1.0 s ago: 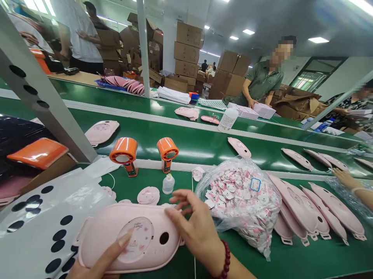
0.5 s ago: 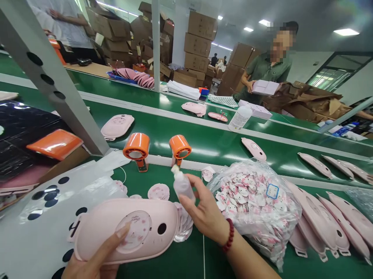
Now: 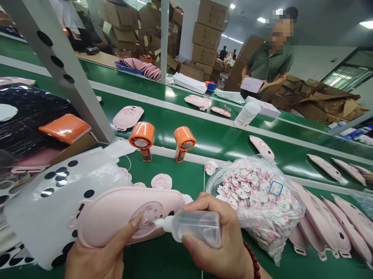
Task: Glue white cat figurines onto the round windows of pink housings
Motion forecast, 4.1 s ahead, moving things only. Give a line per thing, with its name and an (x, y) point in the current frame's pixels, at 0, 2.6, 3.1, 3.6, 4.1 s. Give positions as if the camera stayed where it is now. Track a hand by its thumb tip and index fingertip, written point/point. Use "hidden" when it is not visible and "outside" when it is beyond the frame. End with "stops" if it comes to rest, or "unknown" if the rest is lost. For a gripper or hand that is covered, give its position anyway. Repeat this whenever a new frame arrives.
pink oval housing: (129, 216) (155, 223) (151, 223) (150, 219) (154, 219)
small clear glue bottle: (194, 227) (186, 173) stops
white cat figurine: hidden (211, 200) (157, 231) (159, 224) (163, 222)
left hand: (141, 214)/(124, 195) (157, 221)/(144, 198) (156, 214)/(143, 196) (158, 212)/(142, 192) (158, 210)/(140, 189)
right hand: (183, 236)/(184, 220) (214, 200)/(209, 194) (161, 236)/(156, 224) (164, 228)/(159, 218) (173, 215)/(178, 189)

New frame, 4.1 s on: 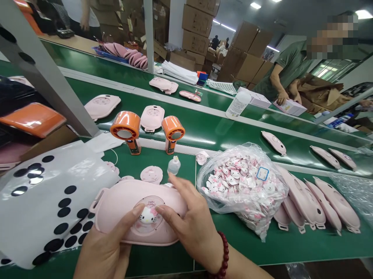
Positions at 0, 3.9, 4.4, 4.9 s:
pink oval housing: (140, 212) (223, 129) stops
pink oval housing: (102, 106) (157, 248) (122, 226) (108, 218)
right hand: (159, 207)/(165, 180) (171, 236)/(173, 209) (159, 202)/(174, 173) (173, 182)/(174, 167)

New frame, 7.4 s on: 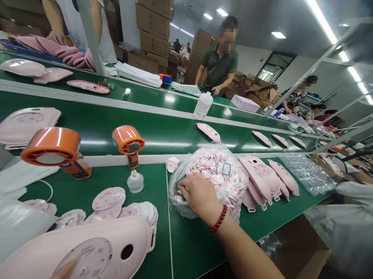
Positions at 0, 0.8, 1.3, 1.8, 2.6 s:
white cat figurine: hidden hidden outside outside (97, 272)
right hand: (180, 187)/(181, 192) (183, 193)/(181, 199) outside outside (110, 260)/(113, 229)

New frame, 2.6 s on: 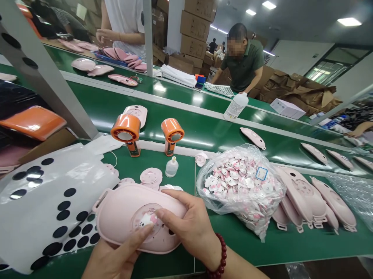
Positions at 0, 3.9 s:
pink oval housing: (142, 219) (241, 140)
pink oval housing: (135, 115) (96, 238)
small clear glue bottle: (171, 167) (182, 225)
left hand: (151, 226)/(134, 196) (123, 235)/(102, 216)
right hand: (157, 215)/(159, 194) (176, 233)/(179, 214)

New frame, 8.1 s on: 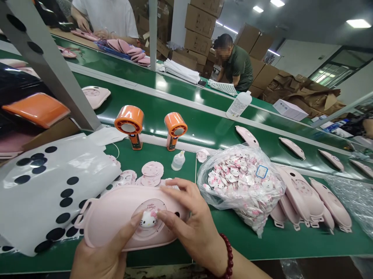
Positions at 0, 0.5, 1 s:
left hand: (147, 216)/(128, 201) (151, 224)/(131, 194) (149, 227)/(135, 206)
right hand: (157, 214)/(158, 192) (152, 220)/(160, 190) (142, 219)/(161, 202)

